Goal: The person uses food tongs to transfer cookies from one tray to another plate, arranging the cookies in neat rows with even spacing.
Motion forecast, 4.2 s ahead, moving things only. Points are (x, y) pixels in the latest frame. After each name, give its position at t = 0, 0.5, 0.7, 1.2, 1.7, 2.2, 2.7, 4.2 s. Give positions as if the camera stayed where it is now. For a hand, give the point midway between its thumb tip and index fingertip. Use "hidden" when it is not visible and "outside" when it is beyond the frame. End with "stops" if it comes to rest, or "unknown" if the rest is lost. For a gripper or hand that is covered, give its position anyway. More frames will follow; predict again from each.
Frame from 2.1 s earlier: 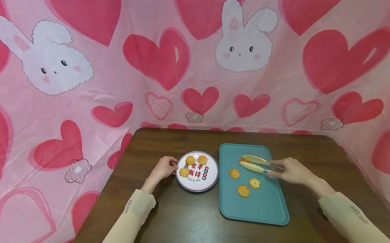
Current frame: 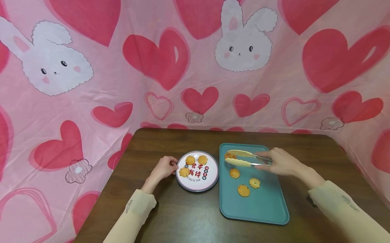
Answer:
metal tongs with yellow tips: (250, 159) (237, 160) (232, 161) (222, 165) (217, 168) (215, 169) (215, 170) (228, 163)
brown pretzel-shaped cookie: (230, 156) (218, 158) (213, 160) (204, 164) (199, 167) (198, 169) stops
right hand: (256, 164) (242, 164) (237, 165) (226, 168) (220, 170) (219, 171) (218, 172) (231, 166)

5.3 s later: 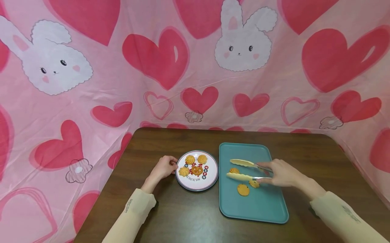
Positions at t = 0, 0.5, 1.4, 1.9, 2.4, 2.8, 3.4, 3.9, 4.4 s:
metal tongs with yellow tips: (254, 171) (254, 173) (254, 173) (253, 173) (251, 167) (243, 164) (233, 163) (228, 165) (227, 166)
golden swirl cookie: (234, 172) (234, 172) (235, 170) (235, 168) (232, 164) (225, 161) (215, 162) (212, 165) (212, 166)
right hand: (257, 175) (259, 177) (259, 177) (259, 176) (256, 171) (249, 168) (237, 167) (232, 169) (231, 169)

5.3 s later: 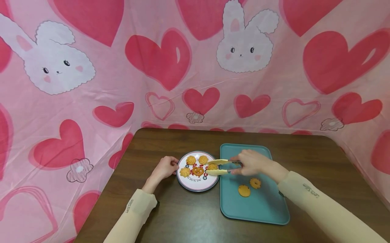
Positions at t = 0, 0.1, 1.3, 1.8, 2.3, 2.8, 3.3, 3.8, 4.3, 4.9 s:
metal tongs with yellow tips: (227, 167) (227, 167) (235, 164) (250, 165) (269, 176) (277, 184) (278, 187) (278, 189) (278, 189) (271, 180)
pale yellow flower-shaped cookie: (255, 183) (255, 183) (255, 183) (255, 183) (255, 183) (255, 183) (255, 183) (255, 182) (255, 182) (248, 174)
right hand: (231, 169) (231, 169) (238, 166) (254, 168) (274, 179) (283, 189) (285, 192) (285, 194) (285, 194) (278, 184)

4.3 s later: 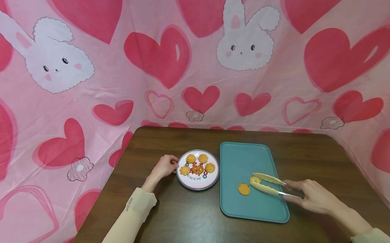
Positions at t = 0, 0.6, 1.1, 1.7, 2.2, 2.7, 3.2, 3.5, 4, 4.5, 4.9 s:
metal tongs with yellow tips: (278, 188) (271, 178) (253, 173) (234, 172) (222, 174) (214, 177) stops
pale yellow flower-shaped cookie: (255, 180) (248, 173) (229, 170) (212, 171) (202, 174) (195, 178) (193, 179) stops
right hand: (285, 192) (278, 183) (257, 178) (238, 176) (226, 178) (218, 180) (215, 181) stops

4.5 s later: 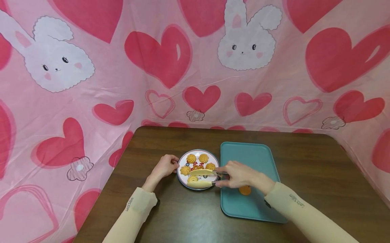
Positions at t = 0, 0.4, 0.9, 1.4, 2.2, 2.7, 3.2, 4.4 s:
metal tongs with yellow tips: (213, 178) (213, 178) (222, 174) (242, 178) (266, 190) (268, 193) (268, 194) (257, 180)
round golden cookie: (245, 190) (245, 190) (245, 190) (245, 190) (245, 190) (245, 190) (245, 188) (234, 176)
right hand: (214, 181) (215, 180) (225, 178) (246, 182) (271, 194) (274, 198) (274, 199) (262, 185)

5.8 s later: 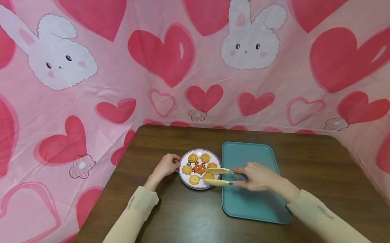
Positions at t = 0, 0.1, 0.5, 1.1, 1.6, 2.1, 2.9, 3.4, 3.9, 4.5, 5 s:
metal tongs with yellow tips: (229, 177) (228, 177) (227, 177) (225, 177) (225, 177) (225, 177) (231, 170) (258, 158) (289, 156) (312, 168) (308, 173)
right hand: (233, 180) (232, 180) (230, 181) (229, 179) (229, 179) (228, 180) (236, 174) (262, 163) (293, 162) (313, 179) (311, 184)

